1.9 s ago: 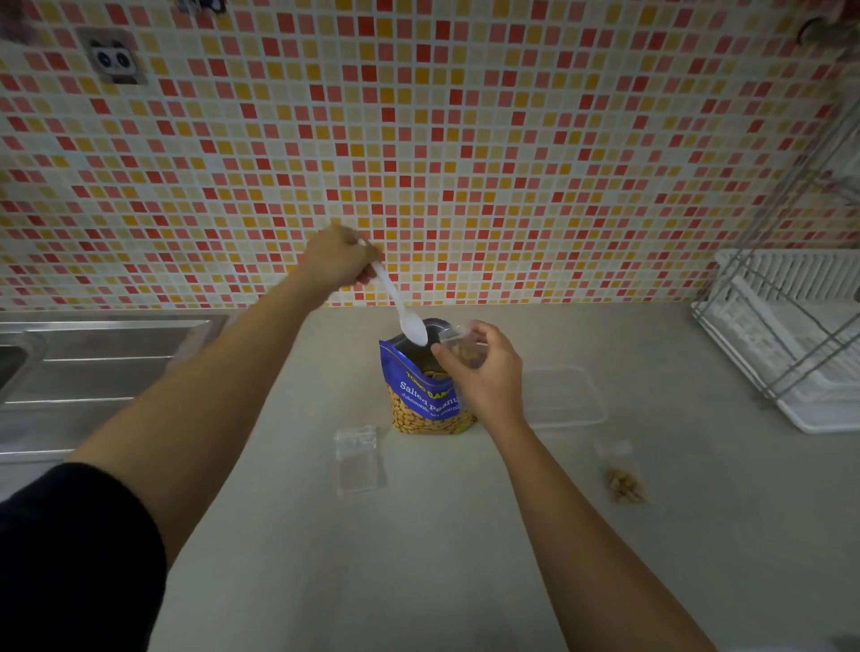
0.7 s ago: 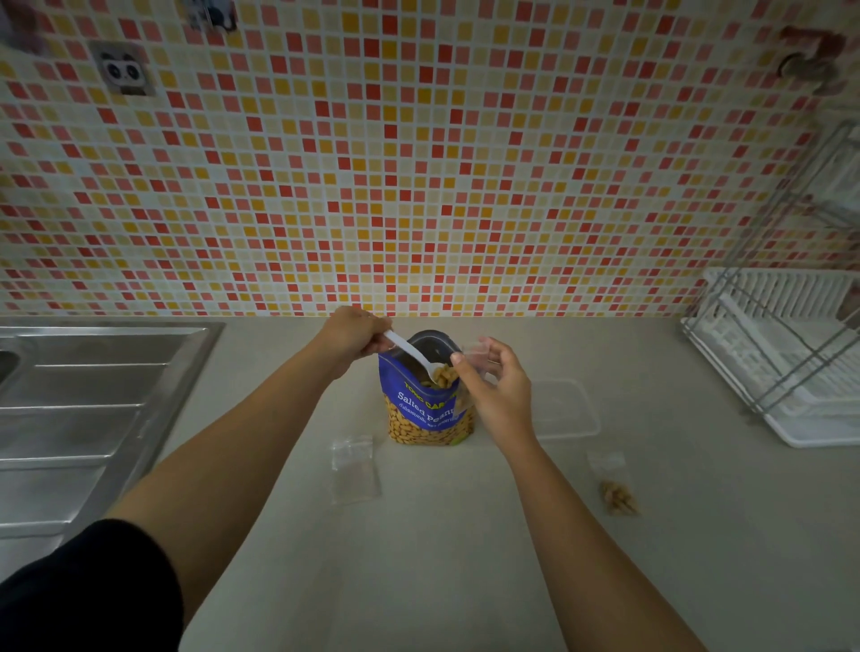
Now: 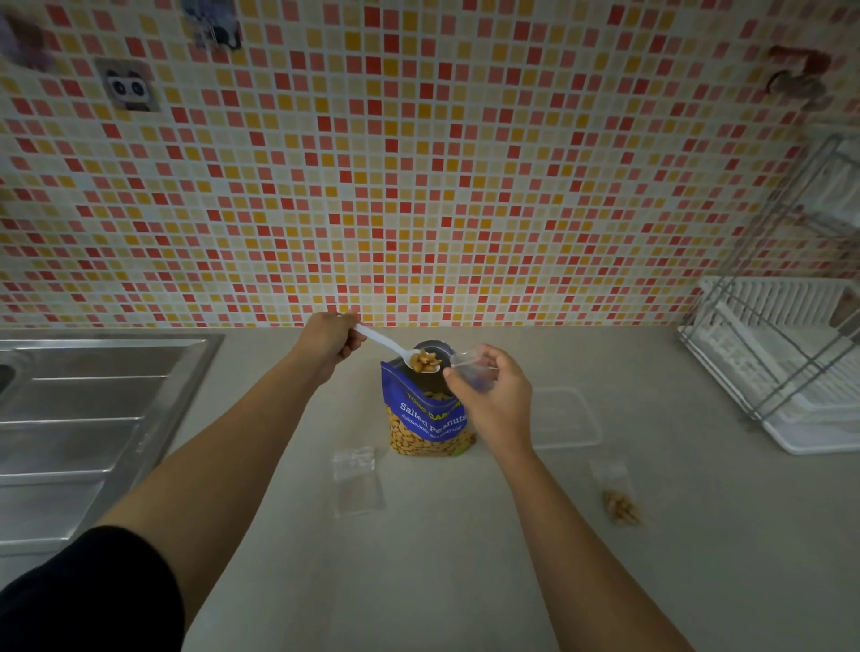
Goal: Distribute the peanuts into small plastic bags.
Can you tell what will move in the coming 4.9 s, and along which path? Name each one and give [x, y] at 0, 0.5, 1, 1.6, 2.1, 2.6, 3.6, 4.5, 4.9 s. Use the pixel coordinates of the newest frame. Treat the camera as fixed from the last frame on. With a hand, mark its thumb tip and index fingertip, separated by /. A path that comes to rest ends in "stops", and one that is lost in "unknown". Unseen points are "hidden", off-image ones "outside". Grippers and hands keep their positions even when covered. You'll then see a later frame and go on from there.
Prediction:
white plastic spoon: [394, 347] [405, 309] [428, 305] [417, 367] [414, 379] [403, 366] stops
small clear zip bag: [470, 368] [452, 360] [452, 363] [479, 382] [478, 385] [498, 370] [560, 417] [577, 500] [578, 496]
left hand: [352, 312]/[362, 323] [369, 267]/[378, 282] [423, 253]/[422, 272] [422, 340]/[416, 346] [415, 352]/[417, 346] [462, 376]/[458, 368] [534, 435]/[536, 440] [528, 517]/[514, 497] [517, 504]/[500, 481]
right hand: [446, 370]/[474, 348] [427, 362]/[455, 341] [426, 361]/[453, 342] [459, 352]/[490, 342] [457, 353]/[487, 342] [483, 337]/[507, 330] [574, 406]/[572, 407] [594, 478]/[590, 477] [579, 470]/[577, 462]

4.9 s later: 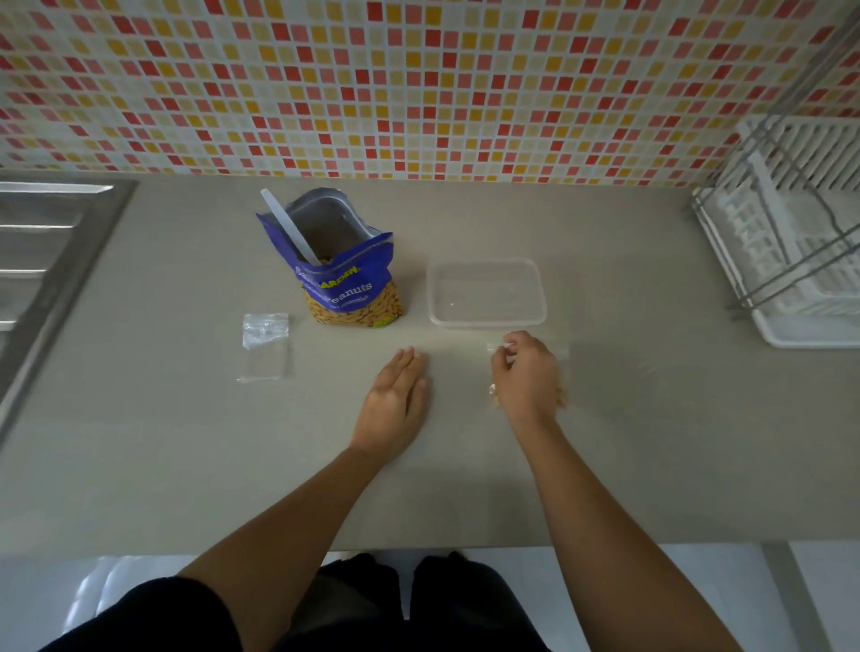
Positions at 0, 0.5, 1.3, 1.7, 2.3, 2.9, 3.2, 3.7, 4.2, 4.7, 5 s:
small clear zip bag: hidden hidden hidden hidden hidden [300, 350] [291, 359] [306, 356] [314, 362] [323, 351] [322, 358]
stack of empty clear zip bags: [265, 345] [265, 345] [252, 341] [237, 343] [244, 345] [238, 351] [229, 359] stops
left hand: [423, 380]/[417, 356] [252, 357]/[237, 346] [247, 350]/[233, 344] [220, 352]/[222, 355] [248, 350]/[241, 355] [229, 346]/[235, 352] [247, 322]/[244, 305] [280, 332]/[284, 336] [276, 352]/[282, 357] [294, 343]/[300, 342] [303, 362]/[313, 361]
right hand: [505, 350]/[508, 342] [321, 384]/[341, 363] [312, 389]/[342, 357] [313, 382]/[341, 349] [267, 338]/[295, 323] [303, 352]/[315, 341] [303, 348]/[298, 341] [316, 353]/[341, 316] [341, 349]/[368, 323] [308, 391]/[335, 322] [301, 388]/[331, 319]

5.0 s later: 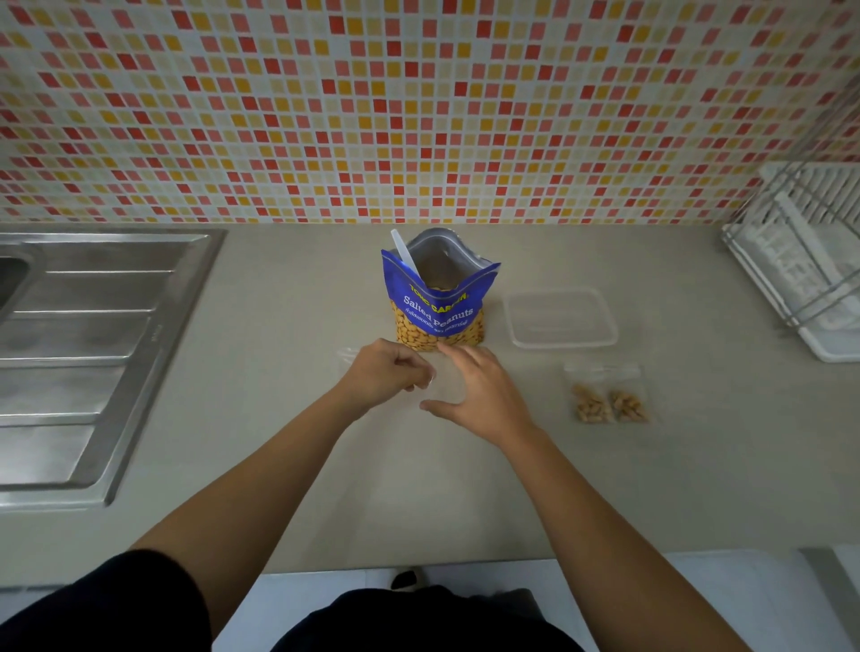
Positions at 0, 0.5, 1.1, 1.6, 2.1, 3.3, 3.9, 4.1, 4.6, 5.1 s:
white plastic spoon: [404, 254] [404, 254] [435, 275] [441, 271] [431, 256] [409, 194] [426, 236] [430, 241] [439, 251] [405, 248]
small clear zip bag: [438, 376] [464, 363] [491, 305] [486, 294] [489, 295] [468, 256] [496, 261] [494, 271] [496, 277] [498, 269]
left hand: [421, 380]/[432, 378] [391, 293]/[390, 317] [438, 238]/[423, 249] [440, 237]/[433, 256] [408, 220]/[417, 233] [377, 143]/[387, 161] [424, 193]/[418, 209] [445, 237]/[432, 257] [422, 212]/[429, 232] [359, 212]/[371, 227]
right hand: [420, 404]/[440, 342] [440, 378]/[461, 342] [463, 309]/[490, 272] [463, 305]/[484, 269] [467, 302]/[490, 267] [437, 255]/[468, 221] [471, 251]/[497, 231] [472, 260]/[494, 243] [470, 266]/[493, 246] [466, 260]/[494, 232]

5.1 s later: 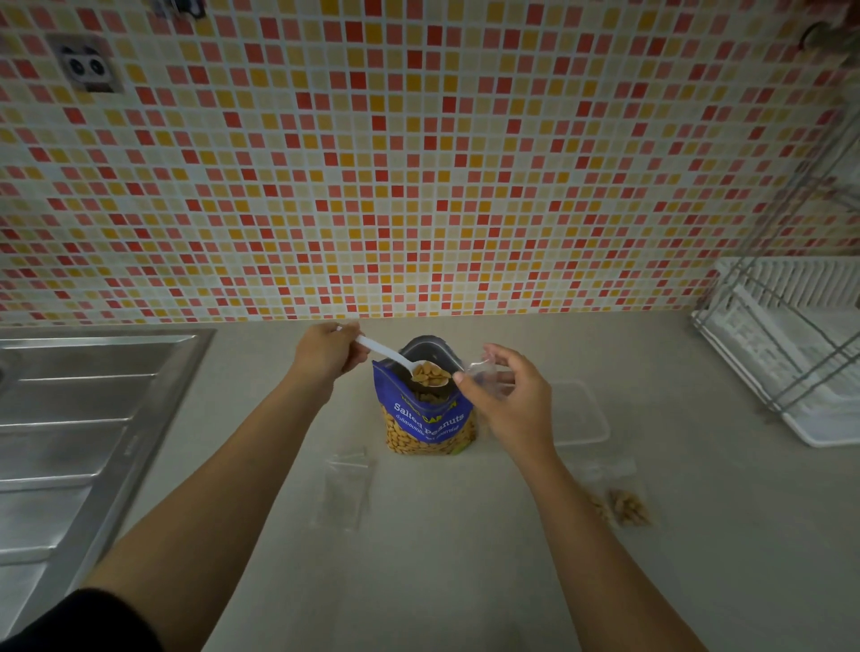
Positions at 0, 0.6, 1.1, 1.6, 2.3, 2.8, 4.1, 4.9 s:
white plastic spoon: [395, 356] [390, 317] [425, 292] [414, 375] [402, 374] stops
small clear zip bag: [488, 380] [453, 363] [459, 361] [475, 372] [457, 331] [481, 339] [551, 505] [551, 505]
left hand: [350, 324]/[362, 336] [349, 277]/[361, 290] [415, 228]/[418, 249] [411, 345]/[406, 346] [447, 347]/[455, 348] [453, 349]/[461, 348] [507, 524]/[483, 489] [339, 493]/[311, 481]
right hand: [456, 373]/[482, 344] [424, 367]/[454, 336] [429, 359]/[458, 331] [462, 335]/[484, 335] [472, 313]/[471, 309] [500, 324]/[497, 322] [558, 480]/[567, 477] [413, 543]/[434, 509]

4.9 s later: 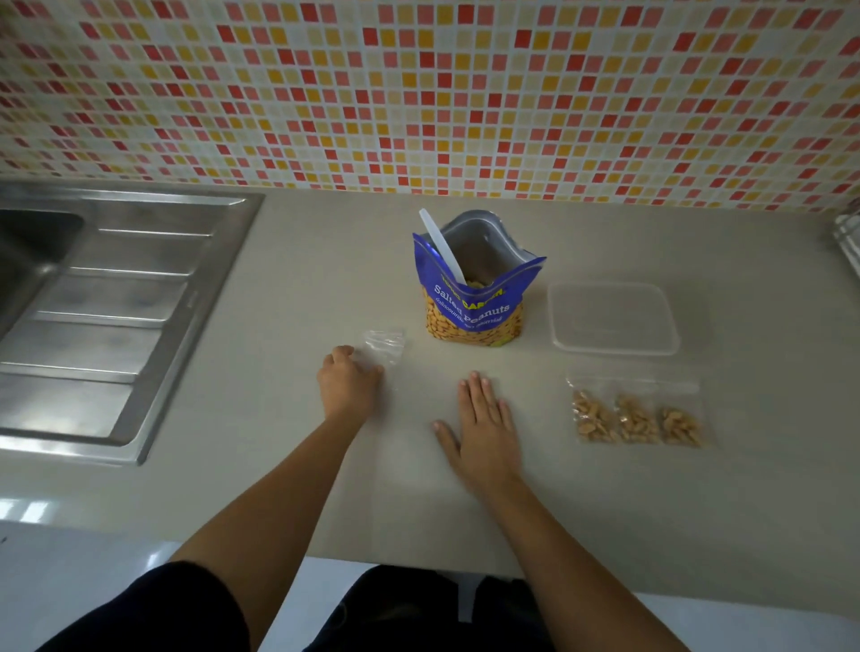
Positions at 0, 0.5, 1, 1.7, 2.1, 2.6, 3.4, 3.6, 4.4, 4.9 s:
white plastic spoon: [442, 246] [442, 246] [442, 246] [442, 246] [442, 246] [442, 246] [442, 246] [442, 246] [441, 246] [479, 244]
small clear zip bag: hidden hidden [408, 371] [415, 395] [432, 396] [441, 373] [447, 371] [455, 369] [485, 348] [517, 310]
left hand: [375, 367]/[350, 353] [368, 358]/[365, 367] [394, 372]/[383, 375] [382, 365]/[396, 363] [402, 390]/[404, 380] [421, 357]/[422, 362] [407, 360]/[412, 362] [419, 357]/[421, 357] [430, 222]/[415, 216] [488, 214]/[464, 195]
right hand: [440, 422]/[466, 395] [441, 419]/[466, 388] [402, 385]/[431, 366] [435, 391]/[467, 353] [452, 392]/[484, 351] [453, 378]/[480, 335] [494, 380]/[510, 342] [452, 392]/[473, 342] [462, 364]/[485, 320] [490, 318]/[519, 281]

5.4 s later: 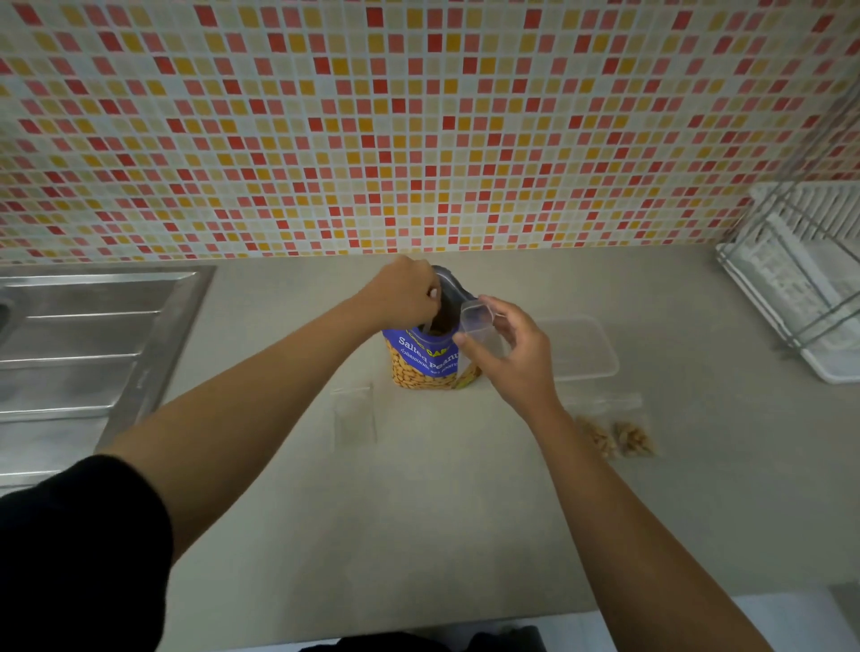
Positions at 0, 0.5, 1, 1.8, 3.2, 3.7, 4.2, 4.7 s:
white plastic spoon: [433, 296] [430, 300] [399, 289] [385, 257] [434, 292] [398, 285] [379, 260] [420, 241]
small clear zip bag: [477, 331] [478, 332] [484, 314] [466, 306] [495, 314] [499, 316] [472, 302] [461, 301]
left hand: [429, 288]/[419, 306] [415, 274]/[420, 284] [359, 263]/[366, 268] [345, 228]/[354, 233] [416, 265]/[423, 272] [361, 260]/[375, 270] [338, 230]/[348, 239] [409, 192]/[412, 210]
right hand: [457, 336]/[476, 303] [457, 342]/[479, 304] [458, 320]/[484, 282] [442, 312]/[468, 274] [471, 312]/[491, 288] [474, 303]/[497, 275] [446, 309]/[472, 273] [436, 306]/[464, 270]

